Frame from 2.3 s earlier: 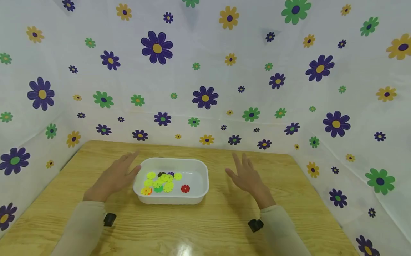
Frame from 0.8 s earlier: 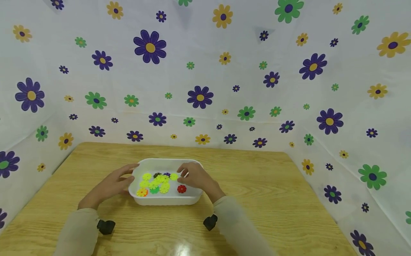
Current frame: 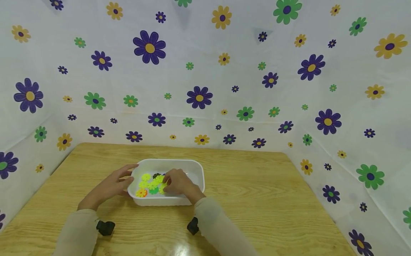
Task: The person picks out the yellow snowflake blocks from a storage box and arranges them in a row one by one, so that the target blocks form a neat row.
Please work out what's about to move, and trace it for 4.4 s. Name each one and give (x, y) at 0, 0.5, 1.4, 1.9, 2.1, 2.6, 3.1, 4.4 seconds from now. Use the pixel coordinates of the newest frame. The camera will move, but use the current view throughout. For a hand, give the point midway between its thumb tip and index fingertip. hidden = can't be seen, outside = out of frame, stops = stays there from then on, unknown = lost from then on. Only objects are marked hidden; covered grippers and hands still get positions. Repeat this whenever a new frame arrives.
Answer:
yellow snowflake block: (164, 182) (165, 183) (166, 181) (168, 179) (170, 178) (172, 177) (178, 175) (208, 168)
right hand: (166, 185) (165, 187) (165, 184) (168, 180) (170, 178) (174, 175) (181, 171) (211, 164)

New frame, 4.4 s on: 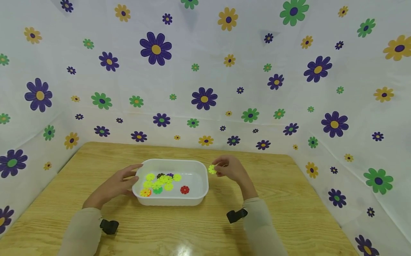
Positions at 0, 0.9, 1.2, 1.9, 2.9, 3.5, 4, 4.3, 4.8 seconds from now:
yellow snowflake block: (212, 169) (219, 173) (218, 177) (216, 186) (219, 187) stops
right hand: (215, 165) (221, 170) (222, 173) (219, 181) (222, 181) (217, 169) (204, 167) (192, 170) (183, 173)

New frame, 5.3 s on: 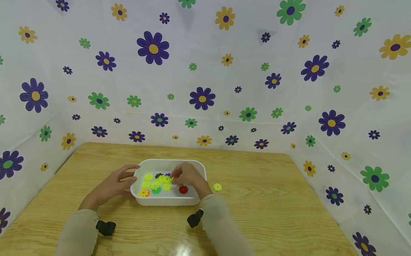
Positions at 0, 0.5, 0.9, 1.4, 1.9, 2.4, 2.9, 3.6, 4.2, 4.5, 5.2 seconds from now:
yellow snowflake block: (167, 186) (167, 186) (166, 187) (167, 189) (170, 187) (176, 184) (184, 183) (201, 180) (211, 181) (217, 182) (226, 183)
right hand: (174, 179) (171, 183) (170, 184) (170, 185) (172, 182) (178, 179) (186, 177) (203, 175) (213, 176) (219, 176) (227, 178)

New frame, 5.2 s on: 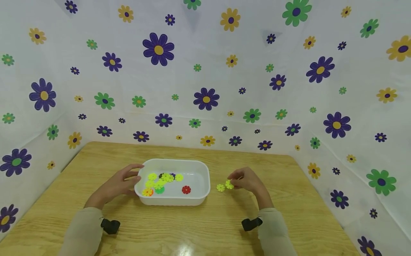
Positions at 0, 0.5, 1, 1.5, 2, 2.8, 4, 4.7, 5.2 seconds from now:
right hand: (231, 179) (232, 180) (233, 181) (232, 182) (232, 183) (232, 182) (218, 172) (200, 169) (188, 173)

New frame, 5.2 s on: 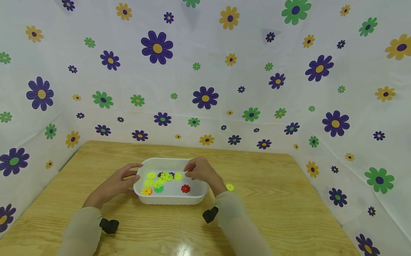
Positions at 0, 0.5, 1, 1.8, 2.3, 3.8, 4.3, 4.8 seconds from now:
yellow snowflake block: (178, 176) (178, 176) (175, 178) (175, 179) (179, 176) (207, 175) (214, 177) (222, 178)
right hand: (187, 172) (181, 175) (179, 177) (179, 175) (182, 173) (209, 172) (216, 173) (225, 174)

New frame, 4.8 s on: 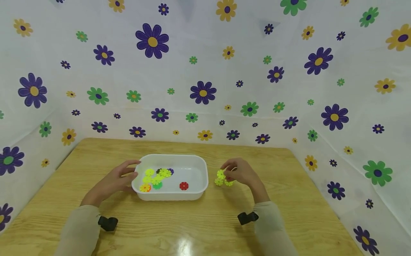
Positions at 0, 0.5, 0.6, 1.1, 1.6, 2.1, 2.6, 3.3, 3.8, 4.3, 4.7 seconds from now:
yellow snowflake block: (221, 174) (230, 175) (232, 176) (236, 176) (238, 179) (238, 181) stops
right hand: (223, 170) (233, 172) (234, 172) (239, 173) (241, 175) (240, 177) (239, 179) (239, 179) (239, 179) (240, 178) (238, 173)

